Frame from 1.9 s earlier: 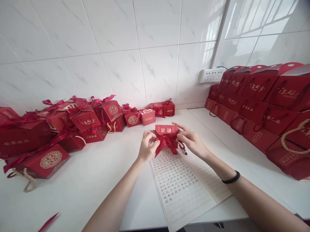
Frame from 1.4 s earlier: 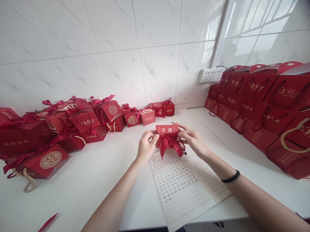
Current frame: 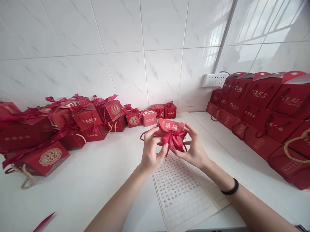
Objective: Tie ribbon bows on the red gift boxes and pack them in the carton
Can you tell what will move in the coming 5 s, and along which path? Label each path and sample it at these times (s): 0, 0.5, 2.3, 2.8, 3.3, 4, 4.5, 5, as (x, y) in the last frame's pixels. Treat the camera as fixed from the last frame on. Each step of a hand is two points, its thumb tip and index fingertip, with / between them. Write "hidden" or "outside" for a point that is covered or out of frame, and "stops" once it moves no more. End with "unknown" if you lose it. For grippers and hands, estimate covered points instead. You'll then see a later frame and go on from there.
red gift box with white double-happiness panel: (170, 134) (167, 148) hidden hidden hidden hidden hidden hidden
black and clear pen: hidden hidden hidden hidden (214, 164) (217, 201) (215, 193) (214, 193)
left hand: (166, 144)/(165, 141) (160, 137)/(158, 128) unknown
right hand: (172, 149)/(183, 123) (183, 130)/(175, 127) unknown

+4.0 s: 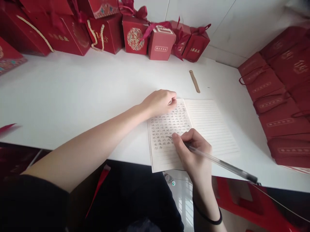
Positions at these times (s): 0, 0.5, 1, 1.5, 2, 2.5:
black and clear pen: (213, 159) (216, 152) (214, 152) (213, 151) stops
right hand: (174, 134)/(183, 147) (174, 138)/(185, 155) (176, 139)/(185, 155) (176, 140)/(188, 156) (175, 140)/(184, 155) (177, 138)/(186, 155)

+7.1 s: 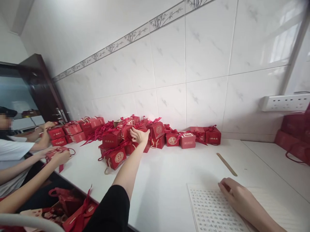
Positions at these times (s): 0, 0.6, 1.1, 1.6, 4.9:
red gift box with gold emblem and ribbon: (140, 131) (150, 134) (210, 179) (193, 161) (196, 169)
left hand: (148, 130)/(133, 126) (145, 137)/(132, 128) (203, 182)/(192, 151) (182, 152)/(184, 148) unknown
right hand: (219, 184)/(222, 192) (216, 184)/(220, 194) (218, 159)/(205, 157) (203, 177)/(200, 160) (201, 196)/(212, 208)

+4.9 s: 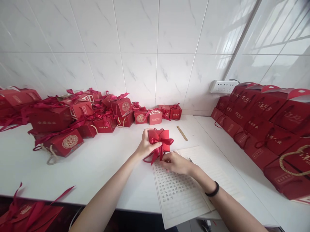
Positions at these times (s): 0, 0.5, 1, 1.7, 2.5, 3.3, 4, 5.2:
right hand: (161, 162)/(168, 169) (160, 169)/(165, 177) (155, 156)/(160, 163) (158, 148)/(166, 163) (167, 136)/(170, 143) (169, 136)/(170, 141) stops

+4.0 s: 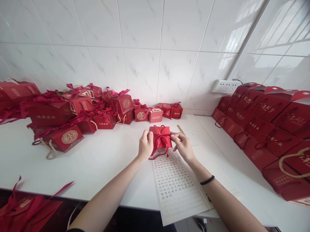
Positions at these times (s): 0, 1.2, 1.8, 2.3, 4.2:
left hand: (151, 132)/(150, 139) (152, 132)/(149, 139) (153, 134)/(149, 140) (152, 133)/(149, 139) (163, 141)/(153, 128)
right hand: (171, 135)/(172, 142) (171, 135)/(173, 141) (171, 135)/(173, 140) (172, 135)/(174, 140) (149, 154)/(154, 164)

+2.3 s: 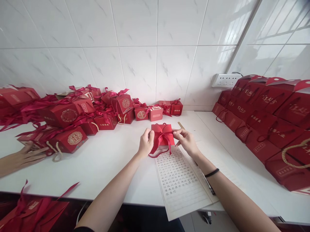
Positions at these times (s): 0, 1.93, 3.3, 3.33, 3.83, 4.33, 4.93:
left hand: (153, 131)/(150, 138) (164, 139)/(154, 126) (165, 138)/(158, 129) (165, 138)/(158, 129) (165, 138)/(155, 128) (157, 132)/(155, 139) (155, 132)/(155, 138)
right hand: (173, 133)/(175, 138) (151, 152)/(157, 162) (171, 156)/(182, 160) (172, 158)/(183, 161) (171, 135)/(176, 139) (172, 133)/(177, 140) (175, 132)/(179, 140)

